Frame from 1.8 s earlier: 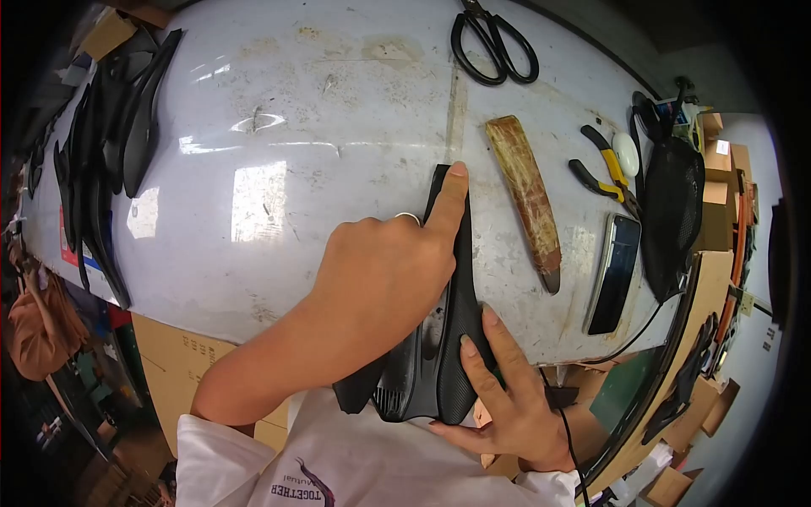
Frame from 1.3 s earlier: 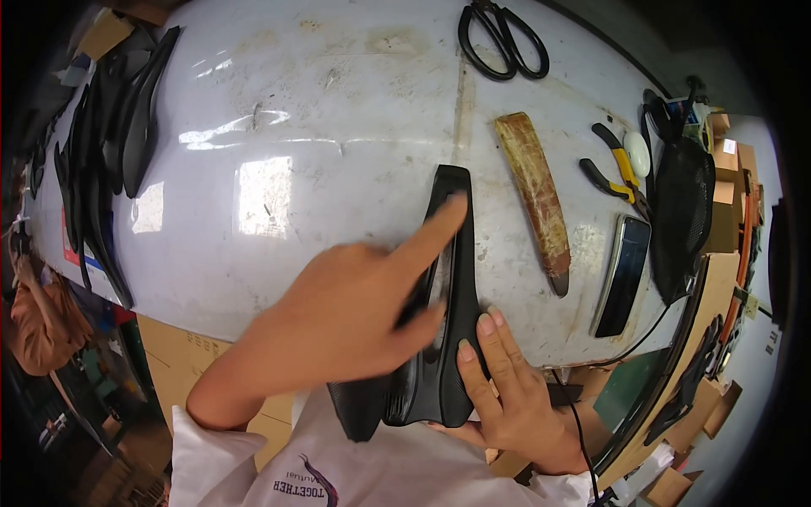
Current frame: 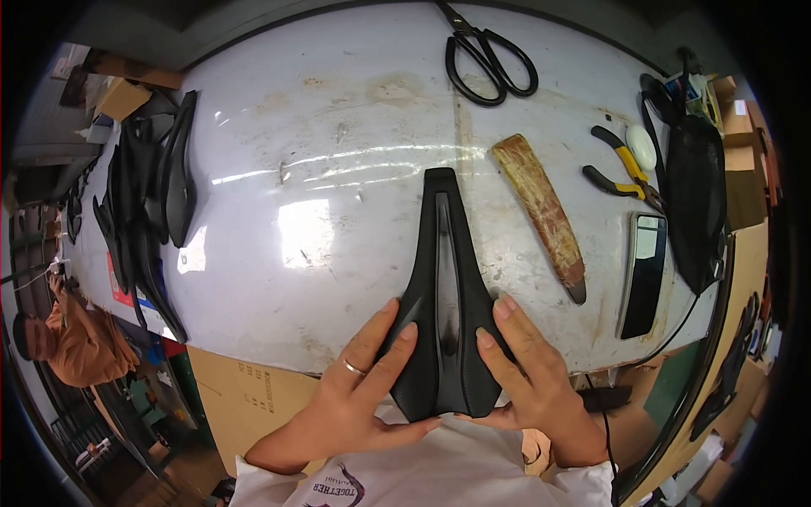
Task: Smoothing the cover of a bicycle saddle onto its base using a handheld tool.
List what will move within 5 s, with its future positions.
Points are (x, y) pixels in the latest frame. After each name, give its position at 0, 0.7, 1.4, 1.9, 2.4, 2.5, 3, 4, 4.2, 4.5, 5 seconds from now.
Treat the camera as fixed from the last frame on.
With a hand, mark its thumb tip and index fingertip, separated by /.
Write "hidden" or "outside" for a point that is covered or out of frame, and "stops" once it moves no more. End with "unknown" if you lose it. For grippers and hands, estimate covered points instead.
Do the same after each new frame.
black bicycle saddle with center slot: (447, 311) (453, 308) (419, 396) (448, 437) (461, 442) (463, 441) (495, 431) (448, 425) (447, 428) (449, 416) (441, 413)
flat tool with yellow-brown taped handle: (542, 215) (542, 215) (542, 215) (542, 215) (542, 215) (542, 215) (542, 215) (542, 215) (542, 215) (542, 215) (618, 403)
left hand: (435, 418)/(415, 330) (439, 404)/(422, 326) (394, 371)/(413, 361) (443, 425)/(441, 424) (455, 446)/(454, 432) (455, 445)/(457, 430) (411, 454)/(462, 412) (454, 407)/(449, 372) (453, 413)/(438, 385) (480, 404)/(486, 347) (490, 388)/(493, 366)
right hand: (458, 404)/(483, 333) (452, 401)/(483, 331) (467, 466)/(469, 424) (494, 387)/(460, 373) (482, 422)/(465, 413) (471, 443)/(462, 428) (506, 451)/(494, 431) (480, 395)/(475, 358) (480, 392)/(481, 377) (540, 283)/(557, 254) (592, 407)/(591, 372)

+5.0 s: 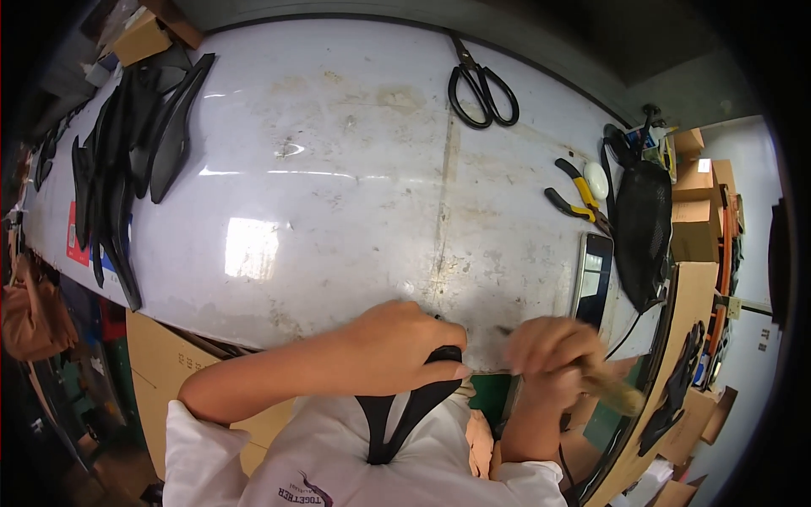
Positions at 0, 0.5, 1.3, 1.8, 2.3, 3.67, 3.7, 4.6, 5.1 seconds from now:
black bicycle saddle with center slot: (405, 399) (410, 401) (422, 385) (423, 383) (421, 386) (451, 345) (463, 348) (446, 352) (408, 352)
flat tool with yellow-brown taped handle: (580, 373) (473, 427) (517, 405) (540, 384) (510, 427) (537, 442) (533, 456) (496, 456) (477, 462)
left hand: (454, 374)/(455, 355) (443, 374)/(455, 357) (433, 376)/(455, 357) (430, 375)/(450, 359) (421, 379)/(439, 359) (415, 370)/(424, 338) (423, 376)/(432, 344) (412, 392)/(408, 363) (393, 416)/(413, 355)
right hand: (559, 374)/(552, 349) (423, 458)/(458, 444) (502, 452)/(496, 432) (527, 411)/(501, 421) (482, 446)/(483, 437) (531, 478)/(526, 453) (516, 499)/(512, 474) outside/(488, 500) outside

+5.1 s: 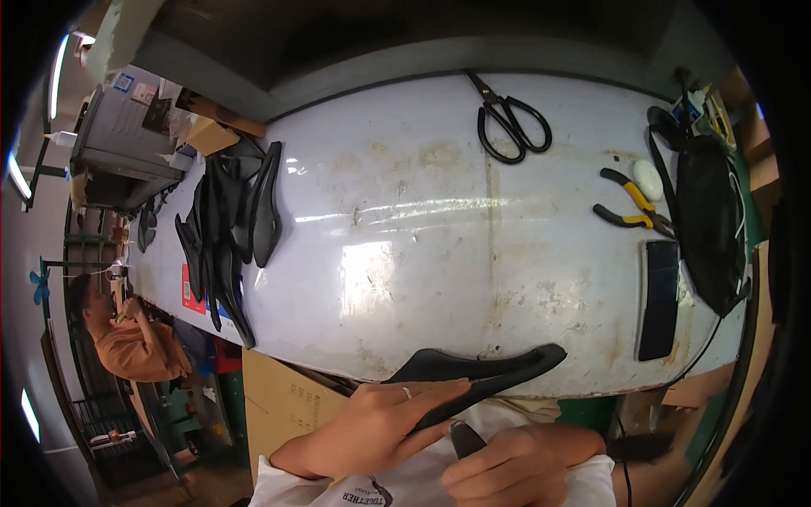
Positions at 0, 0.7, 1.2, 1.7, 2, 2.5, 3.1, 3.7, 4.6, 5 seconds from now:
black bicycle saddle with center slot: (463, 379) (460, 380) (470, 368) (474, 371) (464, 379) (469, 377) (470, 374) (468, 372) (445, 397) (433, 400)
flat tool with yellow-brown taped handle: (501, 479) (505, 470) (475, 458) (503, 454) (476, 455) (499, 458) (518, 447) (560, 434) (565, 447) (532, 459)
left hand: (445, 433)/(465, 381) (432, 432)/(462, 381) (422, 423)/(455, 373) (429, 418)/(464, 371) (428, 420)/(457, 378) (430, 417)/(452, 375) (434, 416)/(450, 375) (522, 377)/(491, 367) (445, 424)/(401, 396) (433, 417)/(393, 414)
right hand: outside outside outside/(459, 500) outside/(470, 493) outside/(456, 485) outside/(475, 492) (486, 481)/(488, 463) (524, 445)/(531, 436) (493, 447)/(508, 413) (459, 423)/(539, 396)

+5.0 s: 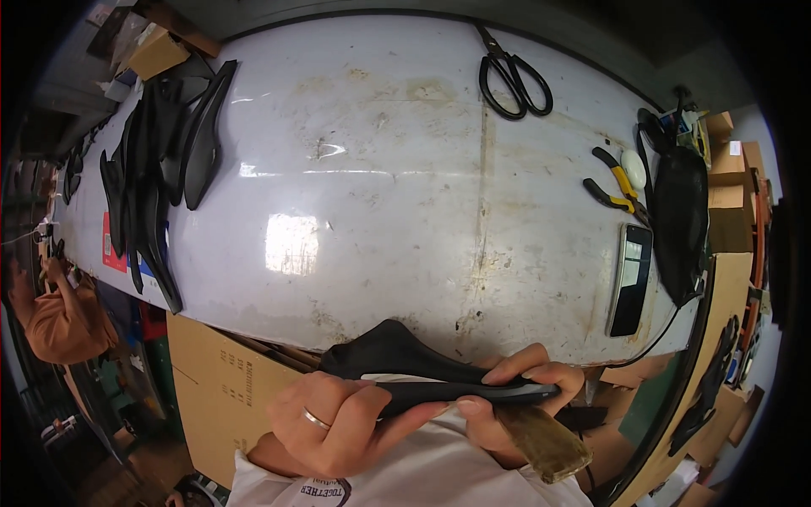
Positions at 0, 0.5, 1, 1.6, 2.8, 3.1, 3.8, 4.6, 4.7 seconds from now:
black bicycle saddle with center slot: (418, 375) (398, 379) (439, 322) (475, 386) (464, 382) (465, 385) (454, 387) (437, 350) (438, 348)
flat tool with yellow-brown taped handle: (535, 433) (514, 451) (553, 392) (522, 454) (496, 435) (500, 449) (543, 459) (525, 431) (527, 428)
left hand: (416, 395)/(375, 395) (394, 401)/(350, 380) (384, 321)/(374, 280) (481, 382)/(482, 354) (447, 384)/(458, 358) (453, 385)/(459, 356) (450, 363)/(440, 351) (430, 333)/(415, 319) (433, 332)/(418, 318)
right hand: (445, 399)/(537, 367) (447, 433)/(515, 406) (508, 399)/(526, 374) outside/(492, 486) (472, 502)/(476, 469) (479, 502)/(487, 474) outside/(527, 488) (494, 462)/(506, 448) (488, 466)/(505, 447)

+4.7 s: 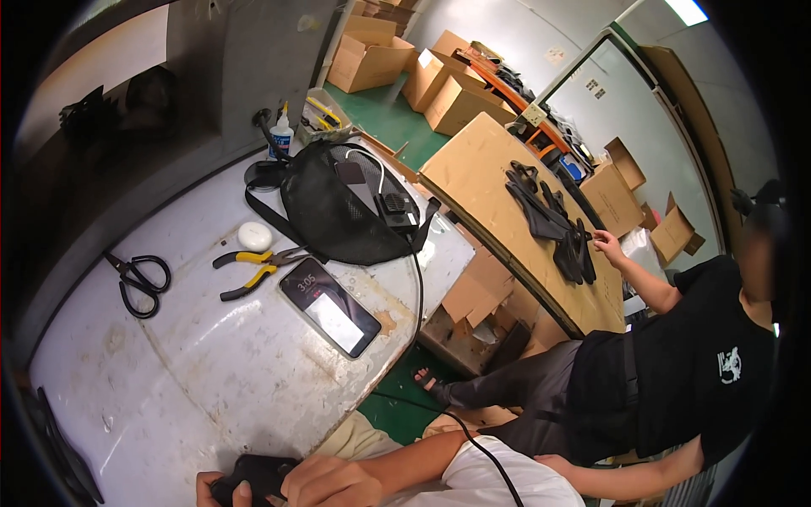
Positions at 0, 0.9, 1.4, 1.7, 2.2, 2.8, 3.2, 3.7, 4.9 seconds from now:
black bicycle saddle with center slot: (260, 484) (281, 480) (273, 482) (319, 481) (314, 486) (312, 484) (310, 480) (315, 484) (265, 489)
flat tool with yellow-brown taped handle: (310, 501) hidden hidden (328, 492) outside outside outside outside (295, 456)
left hand: (241, 481)/(230, 479) (262, 474)/(250, 472) (259, 481)/(259, 472) (309, 473)/(293, 485) (319, 486)/(303, 486) (324, 502)/(305, 485) (329, 498)/(305, 497) (329, 499)/(304, 503) outside/(262, 491)
right hand: outside outside outside/(306, 506) outside outside outside outside outside (297, 494)/(263, 451)

